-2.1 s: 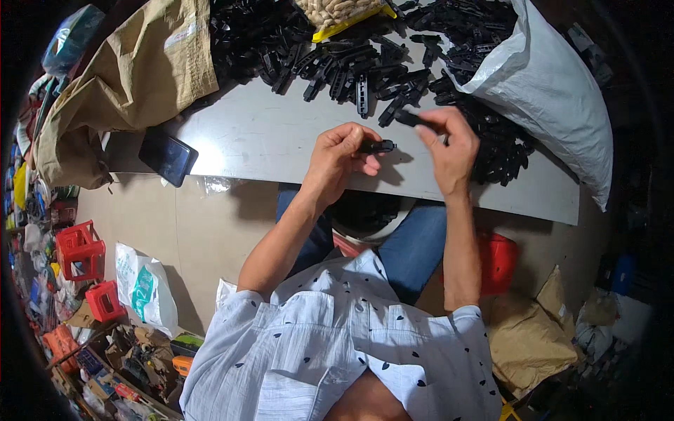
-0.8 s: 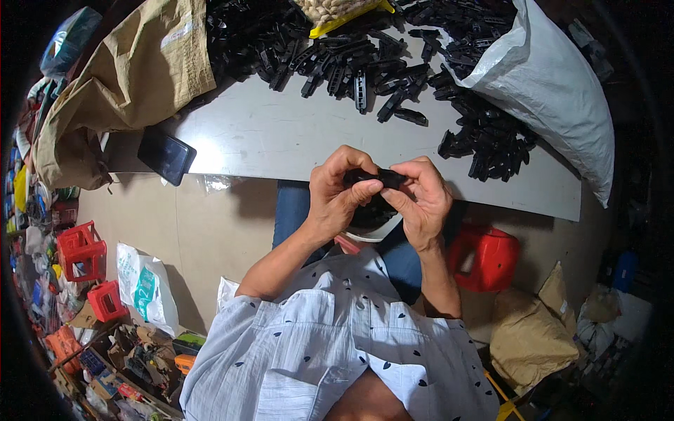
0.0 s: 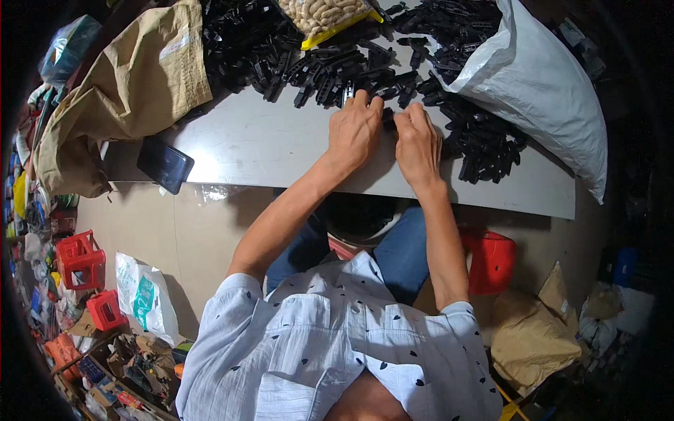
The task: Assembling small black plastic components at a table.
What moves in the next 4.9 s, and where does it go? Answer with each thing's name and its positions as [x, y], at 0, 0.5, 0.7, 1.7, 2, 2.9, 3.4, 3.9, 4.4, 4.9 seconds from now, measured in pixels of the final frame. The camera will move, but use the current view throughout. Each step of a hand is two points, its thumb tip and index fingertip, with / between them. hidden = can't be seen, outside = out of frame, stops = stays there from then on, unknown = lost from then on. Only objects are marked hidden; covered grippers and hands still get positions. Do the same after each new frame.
black plastic stapler body: [374, 128] [372, 142] [361, 144] [361, 156] [370, 163] [369, 189] hidden hidden hidden hidden
black plastic curved cover: [404, 131] [412, 140] [394, 148] [379, 159] [381, 157] [382, 189] hidden hidden hidden hidden
black stapler body with metal channel: [349, 95] [349, 95] [349, 95] [349, 95] [349, 95] [349, 95] [352, 104] [355, 111] [368, 126] [366, 150]
black plastic curved cover: hidden hidden hidden hidden hidden hidden hidden [420, 143] [409, 144] [392, 154]
left hand: [373, 117]/[374, 110] [383, 148]/[378, 125] [380, 147]/[370, 141] [379, 160]/[376, 152] [380, 166]/[380, 145] [378, 194]/[375, 172] [347, 117]/[348, 107] [346, 126]/[343, 107] [363, 140]/[361, 127] [384, 159]/[389, 149]
right hand: [404, 126]/[402, 121] [408, 144]/[417, 132] [395, 153]/[409, 147] [385, 167]/[395, 160] [387, 173]/[399, 164] [380, 201]/[391, 191] [419, 158]/[429, 150] [413, 146]/[422, 136] [408, 145]/[412, 125] [395, 158]/[405, 149]

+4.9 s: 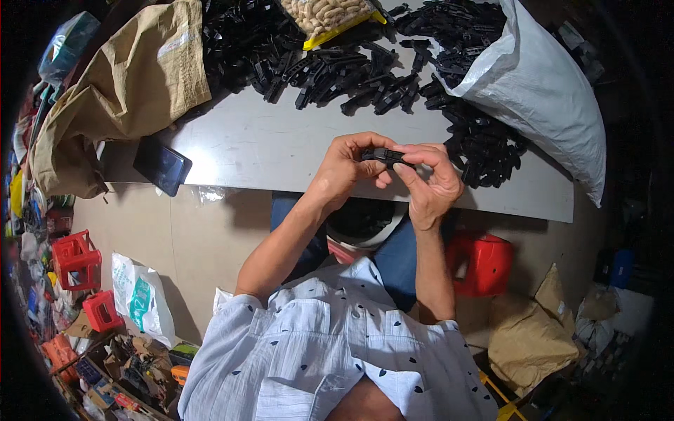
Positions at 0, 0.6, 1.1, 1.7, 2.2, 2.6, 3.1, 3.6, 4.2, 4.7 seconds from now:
black stapler body with metal channel: [373, 155] [379, 167] [380, 176] [375, 186] hidden hidden hidden hidden hidden hidden
black plastic curved cover: [396, 158] [409, 160] [397, 171] [391, 185] hidden hidden hidden hidden hidden hidden
black plastic stapler body: [358, 102] [358, 102] [358, 102] [358, 102] [360, 104] [361, 106] [362, 108] [379, 159] [387, 159] [382, 174]
black plastic curved cover: hidden hidden hidden hidden hidden [437, 154] [419, 144] [410, 162] [437, 165] [400, 177]
left hand: [387, 163]/[393, 154] [382, 154]/[388, 155] [385, 173]/[388, 163] [385, 192]/[382, 182] [359, 111]/[355, 93] [357, 112]/[349, 101] [358, 120]/[359, 107] [389, 149]/[397, 154] [390, 170]/[391, 155] [396, 188]/[396, 169]
right hand: [399, 162]/[410, 154] [411, 169]/[425, 166] [397, 177]/[410, 168] [387, 193]/[399, 175] [388, 214]/[396, 203] [438, 160]/[448, 155] [415, 148]/[419, 128] [403, 167]/[416, 151] [431, 167]/[434, 155] [399, 186]/[410, 175]

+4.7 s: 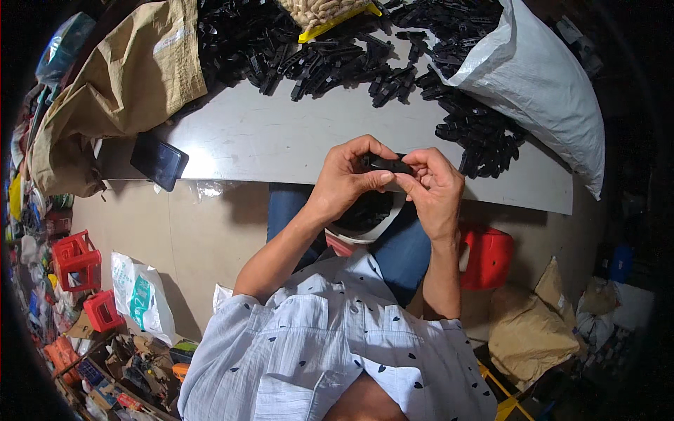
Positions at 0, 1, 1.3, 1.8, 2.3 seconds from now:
left hand: [392, 177]/[392, 158] [396, 180]/[386, 164] [396, 182]/[385, 169] [379, 189]/[396, 166] [433, 230]/[504, 212]
right hand: [395, 176]/[406, 164] [396, 184]/[409, 177] [389, 191]/[399, 168] [380, 223]/[385, 211] [396, 160]/[399, 157]

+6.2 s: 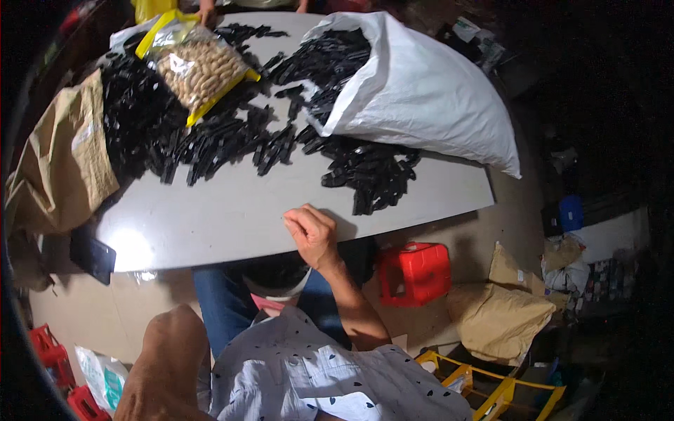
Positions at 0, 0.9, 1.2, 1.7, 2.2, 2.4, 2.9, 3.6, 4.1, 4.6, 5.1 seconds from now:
black plastic stapler body: hidden hidden hidden hidden hidden hidden hidden hidden [269, 180] [262, 197] [265, 207]
black plastic curved cover: hidden hidden hidden hidden hidden hidden hidden [330, 183] [308, 192] [305, 188] [303, 184]
right hand: [290, 221]/[291, 218] [287, 218]/[287, 216] [285, 219]/[284, 216] [283, 219]/[282, 217] [277, 222]/[279, 219] [281, 220]/[282, 217] [278, 225]/[279, 221] [321, 203]/[321, 197] [314, 199]/[312, 183] [298, 201]/[303, 188] [299, 190]/[304, 178]

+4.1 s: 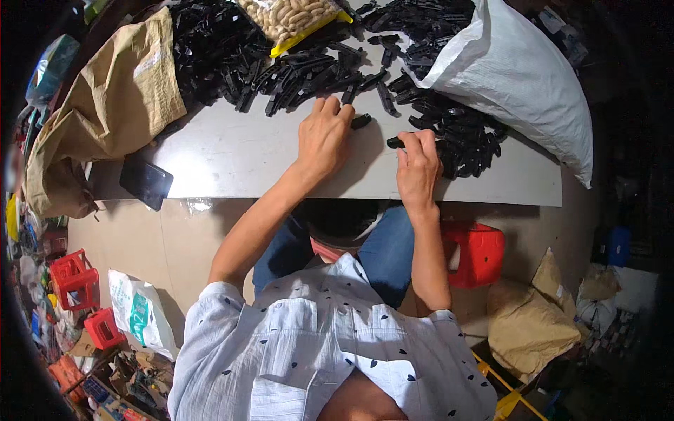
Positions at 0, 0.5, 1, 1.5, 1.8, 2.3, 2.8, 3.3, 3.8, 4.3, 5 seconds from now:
black plastic stapler body: [359, 122] [351, 137] [354, 147] [347, 157] [348, 159] [345, 164] [349, 162] [346, 167] [347, 168] [352, 187] [351, 186]
black plastic curved cover: [398, 142] [397, 138] [396, 133] [395, 151] hidden hidden hidden hidden [376, 174] [362, 192] [357, 193]
left hand: [345, 129]/[345, 118] [344, 151]/[334, 143] [355, 168]/[350, 131] [365, 170]/[351, 144] [363, 172]/[350, 154] [359, 175]/[350, 160] [362, 175]/[355, 159] [353, 173]/[353, 162] [357, 184]/[357, 159] [364, 200]/[362, 184] [361, 201]/[357, 180]
right hand: [402, 152]/[404, 135] [386, 149]/[393, 137] [390, 138]/[398, 127] [397, 161]/[395, 148] [255, 342]/[226, 319] [119, 370]/[106, 355] [97, 408]/[95, 402] [99, 391]/[105, 390] [383, 181]/[387, 167] [365, 198]/[375, 186] [362, 196]/[371, 187]

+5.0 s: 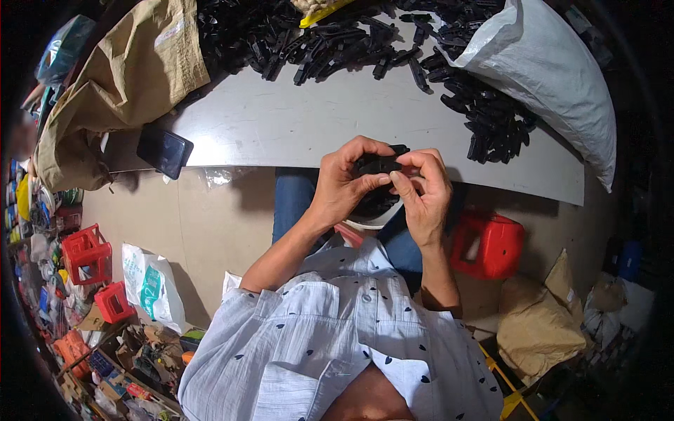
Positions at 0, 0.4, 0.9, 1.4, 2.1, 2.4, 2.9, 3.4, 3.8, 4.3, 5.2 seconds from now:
black plastic stapler body: [381, 160] [382, 160] [383, 159] [384, 160] [389, 170] [380, 176] hidden hidden hidden hidden hidden
black plastic stapler body: [419, 76] [419, 76] [419, 76] [419, 76] [419, 76] [419, 76] [419, 76] [399, 89] [394, 97] [384, 123] [384, 148]
black plastic curved cover: hidden hidden hidden hidden hidden [453, 103] [453, 103] [447, 103] [442, 103] [419, 131] [400, 150]
left hand: [390, 176]/[387, 154] [390, 178]/[388, 154] [391, 176]/[390, 157] [392, 173]/[389, 150] [394, 174]/[388, 163] [389, 179]/[384, 169] [383, 103]/[396, 84] [390, 108]/[391, 101] [383, 105]/[385, 93] [399, 135]/[401, 122] [398, 157]/[396, 143]
right hand: [392, 171]/[401, 162] [393, 171]/[401, 162] [396, 172]/[406, 164] [393, 177]/[406, 168] [393, 179]/[409, 161] [388, 188]/[399, 168] [413, 169]/[415, 165] [428, 115]/[441, 111] [431, 121]/[438, 114] [425, 142]/[427, 125] [404, 163]/[417, 160]

